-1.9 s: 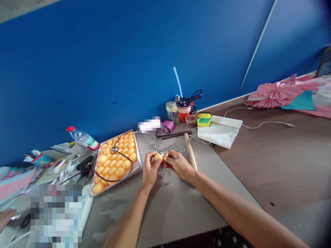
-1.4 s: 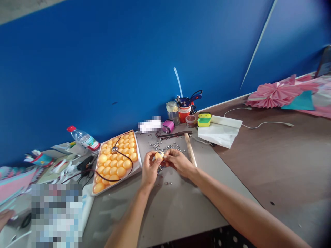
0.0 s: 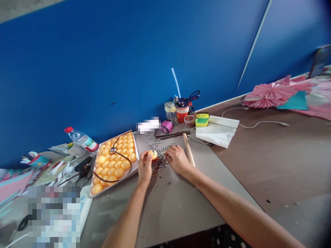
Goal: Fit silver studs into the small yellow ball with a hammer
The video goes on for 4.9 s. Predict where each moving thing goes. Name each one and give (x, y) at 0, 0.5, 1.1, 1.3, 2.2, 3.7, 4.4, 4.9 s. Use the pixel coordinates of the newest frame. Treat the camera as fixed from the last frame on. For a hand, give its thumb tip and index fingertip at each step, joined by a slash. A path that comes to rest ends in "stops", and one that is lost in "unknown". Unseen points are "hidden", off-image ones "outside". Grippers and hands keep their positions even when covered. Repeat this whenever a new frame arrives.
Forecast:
right hand: (168, 155)/(166, 158) (164, 157)/(160, 157) (159, 161)/(161, 160) (159, 161)/(161, 161) (160, 160)/(162, 160) (164, 156)/(164, 157) (166, 162)/(166, 163) (165, 161)/(163, 163)

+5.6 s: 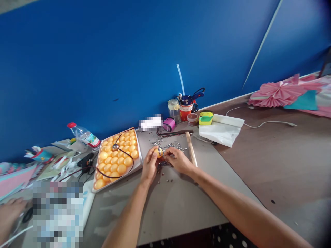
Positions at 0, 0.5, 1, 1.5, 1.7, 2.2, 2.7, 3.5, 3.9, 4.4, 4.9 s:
left hand: (156, 152)/(158, 147) (160, 155)/(159, 149) (160, 156)/(159, 149) (162, 157)/(159, 149) (162, 157)/(159, 150) (158, 154)/(155, 148) (158, 153)/(154, 148) (159, 154)/(156, 148) (158, 154)/(155, 148) (157, 154)/(155, 148) (160, 155)/(158, 150)
right hand: (166, 157)/(166, 159) (165, 157)/(166, 157) (165, 158)/(166, 158) (165, 157)/(166, 158) (165, 157)/(167, 157) (168, 154)/(168, 152) (168, 157)/(169, 158) (168, 159)/(168, 159) (170, 153)/(169, 155) (165, 155)/(165, 154) (163, 156)/(165, 156)

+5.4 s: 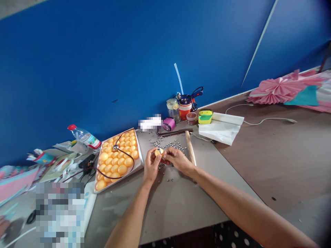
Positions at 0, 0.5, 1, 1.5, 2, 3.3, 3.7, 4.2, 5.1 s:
right hand: (162, 156)/(165, 158) (163, 155)/(165, 157) (163, 155)/(166, 157) (164, 152)/(167, 152) (167, 161)/(166, 156) (169, 160)/(167, 161) (166, 161)/(165, 163) (169, 160)/(169, 160) (165, 156)/(170, 157)

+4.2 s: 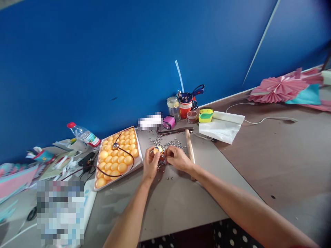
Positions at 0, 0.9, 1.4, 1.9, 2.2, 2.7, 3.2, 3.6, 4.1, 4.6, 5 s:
right hand: (169, 159)/(169, 158) (166, 154)/(171, 155) (164, 151)/(165, 153) (165, 150)/(169, 151) (164, 153)/(165, 154) (162, 155)/(165, 155) (162, 155)/(165, 156) (162, 155)/(166, 156) (163, 153)/(166, 155) (172, 143)/(173, 145) (181, 145)/(183, 136)

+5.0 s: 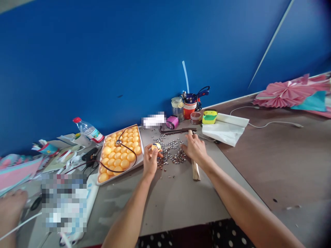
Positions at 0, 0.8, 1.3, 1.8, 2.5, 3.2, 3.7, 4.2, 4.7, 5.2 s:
wooden-handled hammer: (193, 151) (192, 148) (180, 153) (175, 154) (176, 153) (176, 153) (176, 154) stops
left hand: (156, 148)/(155, 147) (154, 146)/(154, 145) (157, 147)/(153, 144) (159, 148)/(155, 144) (161, 151)/(157, 145) stops
right hand: (184, 144)/(186, 136) (189, 137)/(190, 129) (173, 153)/(175, 154) (173, 154)/(175, 155) (172, 154)/(174, 154) (172, 155)/(173, 155) stops

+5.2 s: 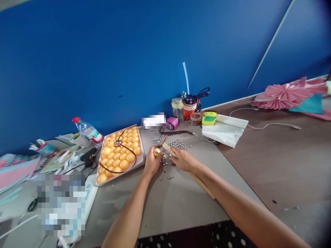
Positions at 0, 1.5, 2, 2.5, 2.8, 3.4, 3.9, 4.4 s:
wooden-handled hammer: (176, 156) (193, 152) stops
right hand: (171, 158)/(172, 157) (188, 144)/(187, 143) (177, 150)/(174, 145) (170, 160)/(166, 150) (170, 161)/(169, 148) (174, 158)/(171, 161) stops

